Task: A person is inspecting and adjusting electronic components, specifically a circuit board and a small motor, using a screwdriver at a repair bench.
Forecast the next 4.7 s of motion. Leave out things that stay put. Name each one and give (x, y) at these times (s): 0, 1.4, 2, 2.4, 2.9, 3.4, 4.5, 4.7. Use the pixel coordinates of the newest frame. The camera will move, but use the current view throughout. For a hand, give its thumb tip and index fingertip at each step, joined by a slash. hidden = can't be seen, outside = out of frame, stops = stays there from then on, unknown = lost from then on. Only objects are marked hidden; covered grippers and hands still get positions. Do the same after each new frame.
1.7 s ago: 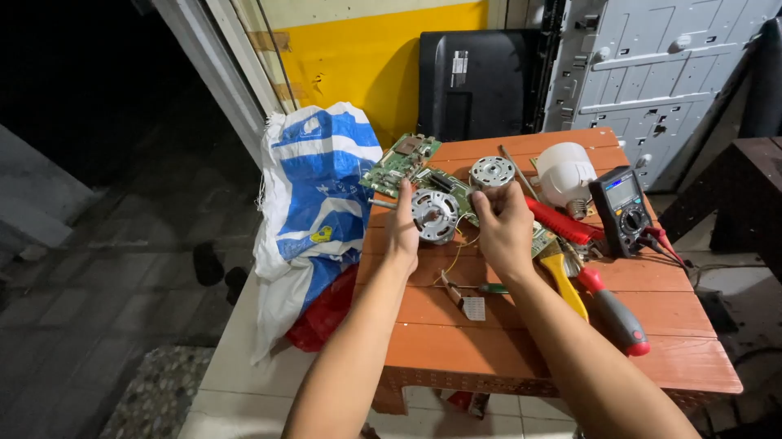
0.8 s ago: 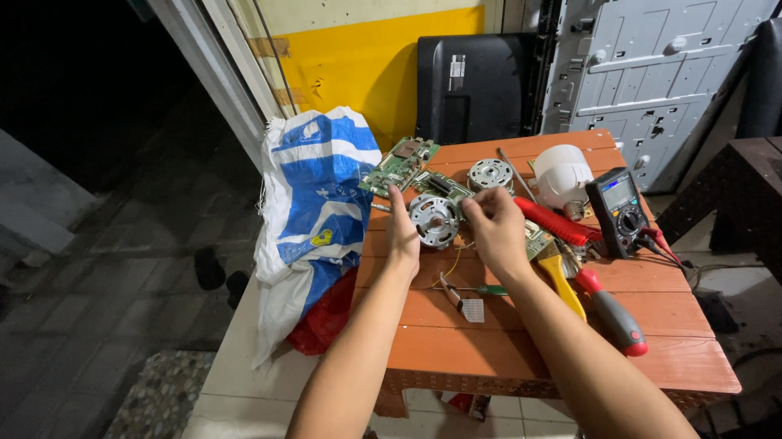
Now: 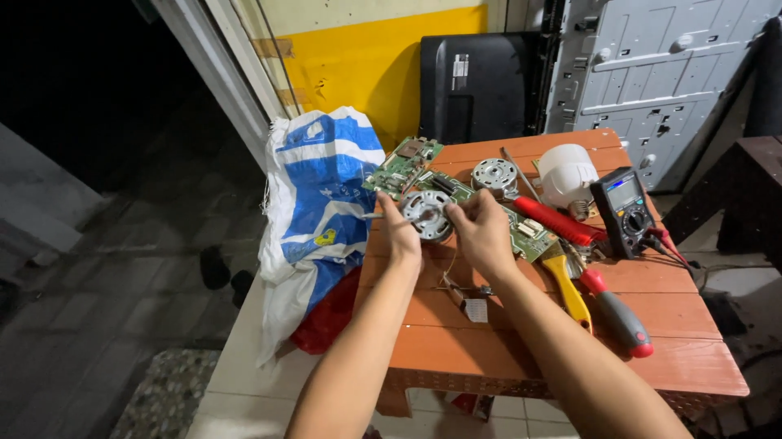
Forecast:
silver electric motor with shaft and wires: (426, 215) (444, 223) (448, 230) (443, 221) (449, 222) (450, 222) (464, 219) (456, 217)
small metal socket wrench: hidden hidden hidden (468, 198) (470, 203) (473, 207) (487, 196) (477, 193)
left hand: (389, 183)/(400, 185) (409, 177)/(424, 193) (449, 195)/(427, 203) (457, 230)/(422, 195) (475, 247)/(453, 208) (466, 235)/(434, 195) (476, 228)/(457, 205) (462, 221)/(447, 200)
right hand: (450, 209)/(461, 212) (476, 192)/(483, 193) (461, 202)/(461, 193) (474, 198)/(477, 189) (465, 214)/(466, 206) (474, 218)/(479, 210) (483, 203)/(496, 194) (477, 202)/(492, 197)

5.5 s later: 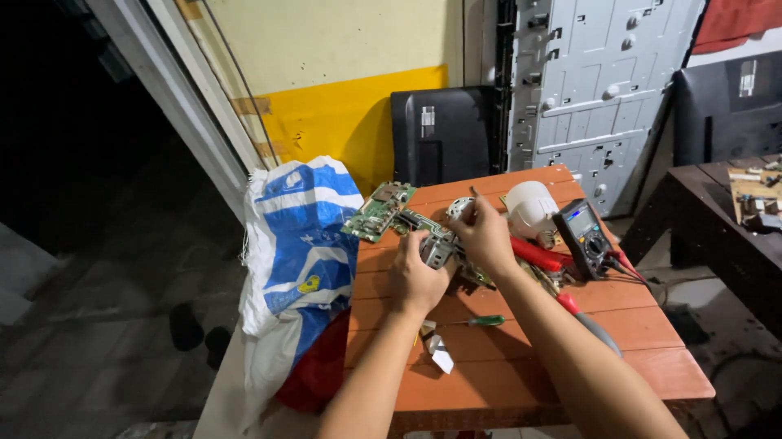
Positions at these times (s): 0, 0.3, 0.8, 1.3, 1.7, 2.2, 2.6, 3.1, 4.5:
right hand: (451, 223)/(463, 220) (449, 229)/(462, 227) (446, 239)/(459, 236) (459, 218)/(471, 220) (448, 239)/(459, 236) (454, 222)/(467, 223) (446, 242)/(460, 240) (443, 242)/(457, 240) (447, 225)/(460, 228)

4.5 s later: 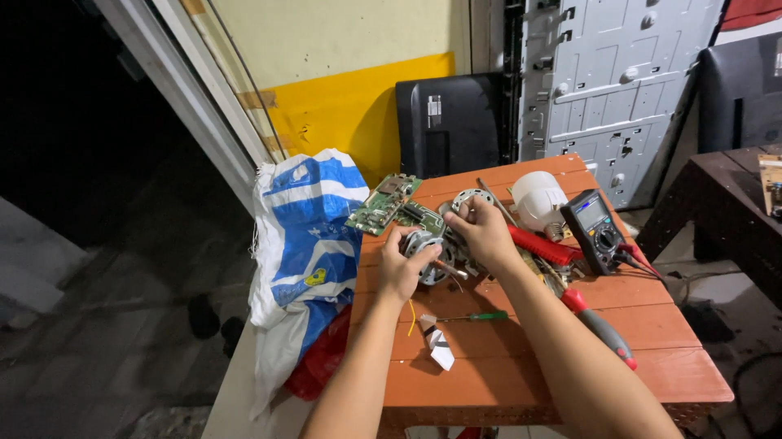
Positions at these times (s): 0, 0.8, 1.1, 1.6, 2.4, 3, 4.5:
left hand: (444, 250)/(424, 233) (440, 249)/(425, 232) (444, 253)/(426, 234) (444, 251)/(427, 234) (443, 253)/(429, 236) (441, 252)/(426, 235) (437, 248)/(414, 210)
right hand: (446, 217)/(460, 220) (450, 213)/(465, 215) (449, 211)/(466, 213) (439, 227)/(458, 230) (457, 205)/(472, 211) (469, 197)/(481, 202) (453, 216)/(465, 208)

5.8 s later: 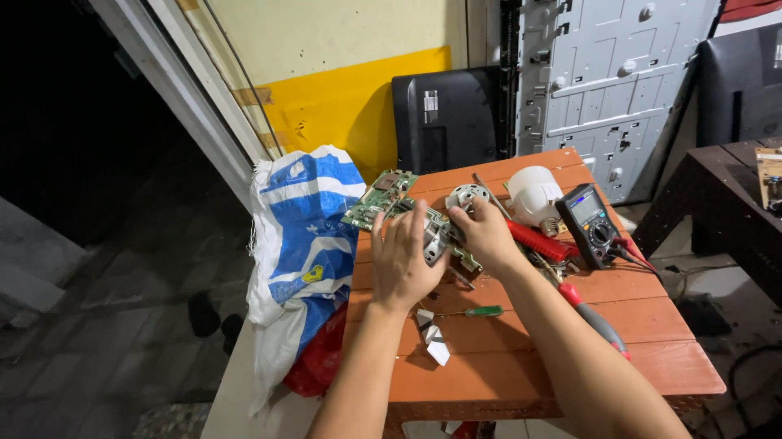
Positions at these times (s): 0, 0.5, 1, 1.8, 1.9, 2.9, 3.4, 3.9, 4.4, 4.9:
silver electric motor with shaft and wires: (431, 239) (413, 245) (407, 242) (421, 239) (423, 241) (425, 250) stops
small metal socket wrench: (457, 217) (442, 204) (441, 197) (451, 208) (452, 212) (452, 220) (448, 223) (464, 212) (453, 222) (450, 225)
left hand: (449, 244)/(425, 199) (399, 212)/(406, 225) (414, 228)/(408, 215) (449, 247)/(402, 212) (452, 250)/(406, 214) (448, 255)/(413, 223) stops
right hand: (448, 207)/(454, 215) (443, 213)/(446, 217) (438, 203)/(439, 212) (449, 208)/(476, 189) (459, 206)/(485, 189) (446, 226)/(448, 212) (452, 219)/(451, 204) (485, 189)/(484, 183) (456, 217)/(461, 209) (455, 215)/(462, 221)

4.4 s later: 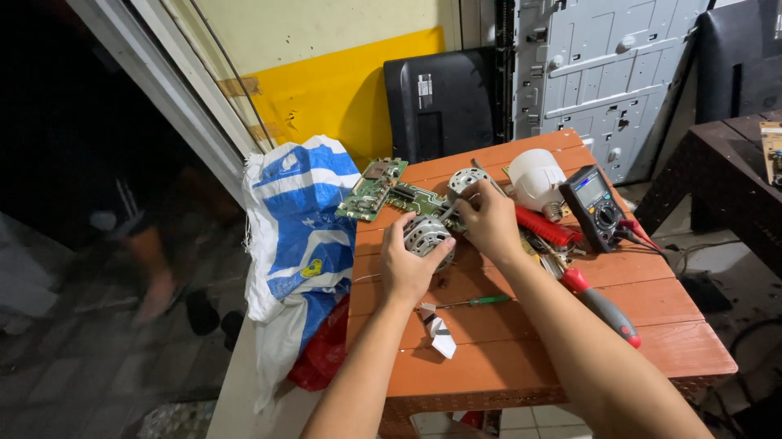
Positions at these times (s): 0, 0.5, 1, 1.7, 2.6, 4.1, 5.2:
left hand: (453, 243)/(413, 214) (455, 243)/(413, 216) (451, 243)/(413, 216) (452, 243)/(414, 215) (452, 244)/(413, 216) (457, 262)/(429, 214) (457, 259)/(431, 214)
right hand: (457, 204)/(463, 195) (457, 201)/(464, 207) (444, 214)/(451, 218) (447, 207)/(457, 211) (443, 215)/(454, 221) (443, 217)/(452, 220) (459, 195)/(470, 203)

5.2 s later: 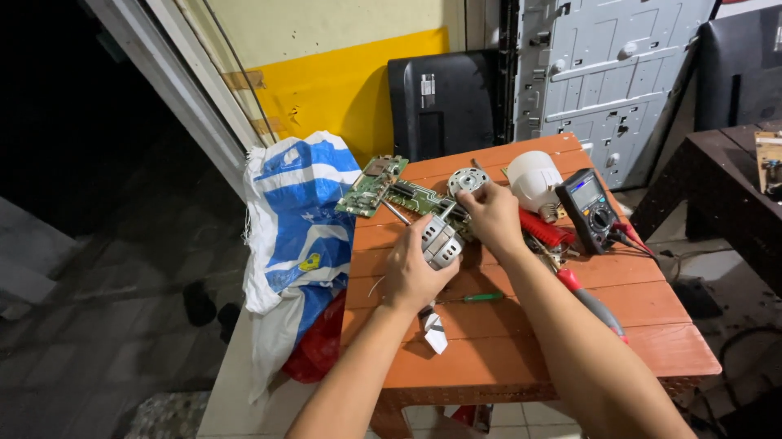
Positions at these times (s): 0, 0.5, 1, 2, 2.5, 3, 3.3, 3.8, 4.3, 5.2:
left hand: (454, 258)/(429, 213) (453, 260)/(429, 213) (458, 260)/(429, 214) (459, 246)/(420, 206) (458, 245)/(420, 205) (459, 242)/(419, 202) (461, 243)/(422, 200) (458, 251)/(432, 209) stops
right hand: (458, 195)/(468, 203) (451, 201)/(463, 211) (440, 215)/(453, 225) (454, 183)/(462, 196) (436, 198)/(445, 209) (439, 202)/(449, 213) (441, 201)/(451, 212) (459, 186)/(468, 201) (447, 202)/(456, 208) (445, 200)/(454, 210)

